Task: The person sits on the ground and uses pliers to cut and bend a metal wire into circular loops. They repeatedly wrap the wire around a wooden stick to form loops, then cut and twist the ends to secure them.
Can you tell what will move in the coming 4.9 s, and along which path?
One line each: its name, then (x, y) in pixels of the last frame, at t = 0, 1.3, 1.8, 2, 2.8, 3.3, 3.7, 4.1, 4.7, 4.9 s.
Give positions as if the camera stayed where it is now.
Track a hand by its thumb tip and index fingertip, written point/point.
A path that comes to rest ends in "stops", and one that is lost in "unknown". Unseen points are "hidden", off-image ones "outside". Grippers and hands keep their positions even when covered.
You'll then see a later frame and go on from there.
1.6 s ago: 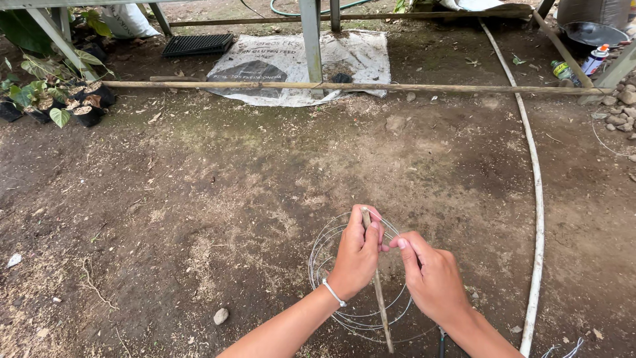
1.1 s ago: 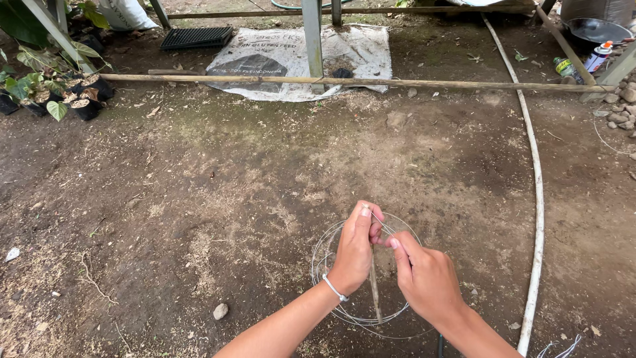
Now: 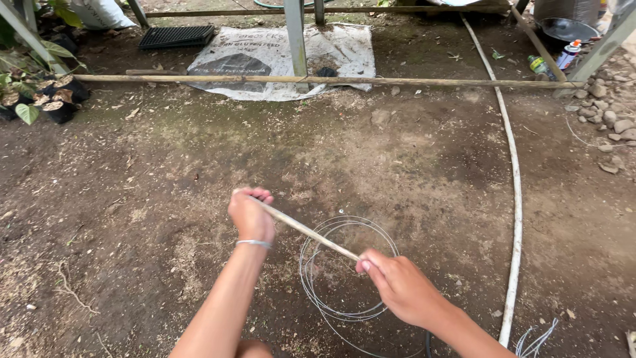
short wooden stick: (301, 228) (314, 246) (300, 278) (325, 275) hidden hidden hidden hidden hidden hidden
pliers with black and teal handles: (428, 344) (428, 344) (428, 344) (428, 344) (428, 344) (428, 344) (428, 344) (428, 344) (428, 344) (428, 312)
length of thin metal wire: (306, 232) (317, 250) (343, 326) (376, 347) (407, 253) (402, 256) (408, 251) (384, 245) (371, 236) (372, 237)
left hand: (247, 191)/(250, 189) (219, 193)/(220, 194) (226, 177)/(239, 175) (254, 171)/(277, 171) (413, 247)/(409, 257) (405, 246)/(403, 257) (406, 251)/(406, 265) (386, 246)/(385, 257) (370, 237)/(369, 248) (371, 237)/(372, 246)
right hand: (368, 264)/(363, 272) (419, 286)/(418, 297) (414, 297)/(412, 297) (410, 291)/(409, 287) (406, 268)/(407, 262) (422, 253)/(422, 248) (422, 250)/(423, 245) (457, 231)/(457, 225) (420, 350)/(448, 323) (430, 352)/(447, 329)

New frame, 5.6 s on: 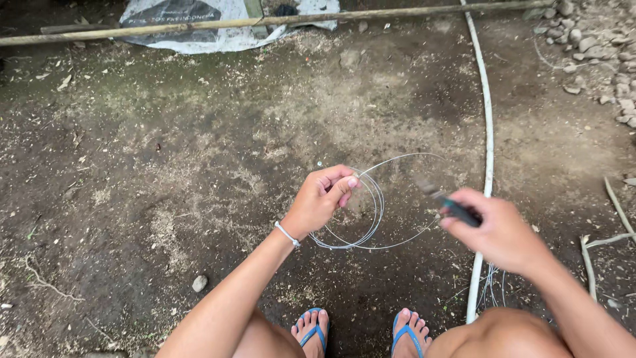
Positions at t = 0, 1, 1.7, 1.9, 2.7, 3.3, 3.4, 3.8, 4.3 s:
short wooden stick: hidden hidden hidden hidden hidden (259, 248) (257, 248) (272, 236) (288, 224)
pliers with black and teal handles: (449, 204) (395, 210) (397, 212) (397, 212) (398, 207) (397, 212) (399, 213) (411, 192) (437, 264)
length of thin metal wire: (356, 178) (358, 182) (360, 187) (361, 188) (357, 188) (360, 197) (361, 198) (347, 182) hidden
left hand: (356, 181)/(360, 188) (356, 185)/(361, 195) (358, 188)/(362, 200) (359, 189)/(363, 201) (356, 188)/(361, 199) (362, 200)/(363, 204) (363, 201)/(363, 204) (346, 185)/(346, 193) (292, 148)/(297, 158)
right hand: (448, 221)/(452, 215) (391, 228)/(404, 224) (391, 225)/(407, 229) (392, 227)/(409, 230) (399, 223)/(408, 213) (408, 226)/(415, 219) (411, 225)/(417, 220) (408, 212)/(425, 213) (425, 269)/(442, 254)

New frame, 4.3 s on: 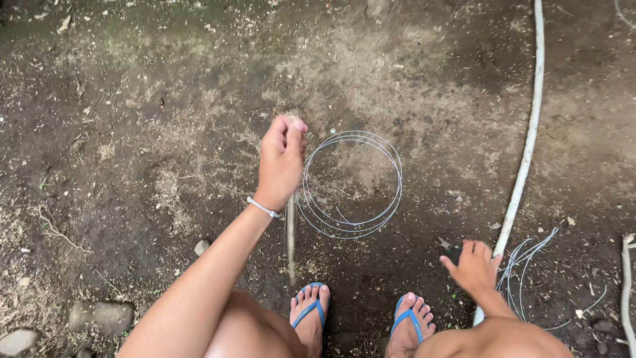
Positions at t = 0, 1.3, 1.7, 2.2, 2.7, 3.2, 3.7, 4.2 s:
short wooden stick: (290, 211) (251, 243) stops
pliers with black and teal handles: (453, 252) (460, 271) stops
length of thin metal wire: hidden (372, 251) (369, 206) (384, 176) (400, 177) (404, 182) (404, 158) (410, 167)
left hand: (299, 123)/(304, 134) (306, 196)/(297, 182) (366, 198)/(377, 215) (381, 182)/(384, 176) (388, 183)/(379, 177) (393, 185)/(387, 183) (399, 160)/(402, 159) (407, 167)/(411, 164)
right hand: (440, 258)/(461, 244) (381, 235)/(385, 242) (375, 200)/(375, 206) (394, 178)/(392, 170) (410, 200)/(413, 183) (411, 196)/(418, 187) (409, 181)/(414, 172) (419, 179)/(410, 177)

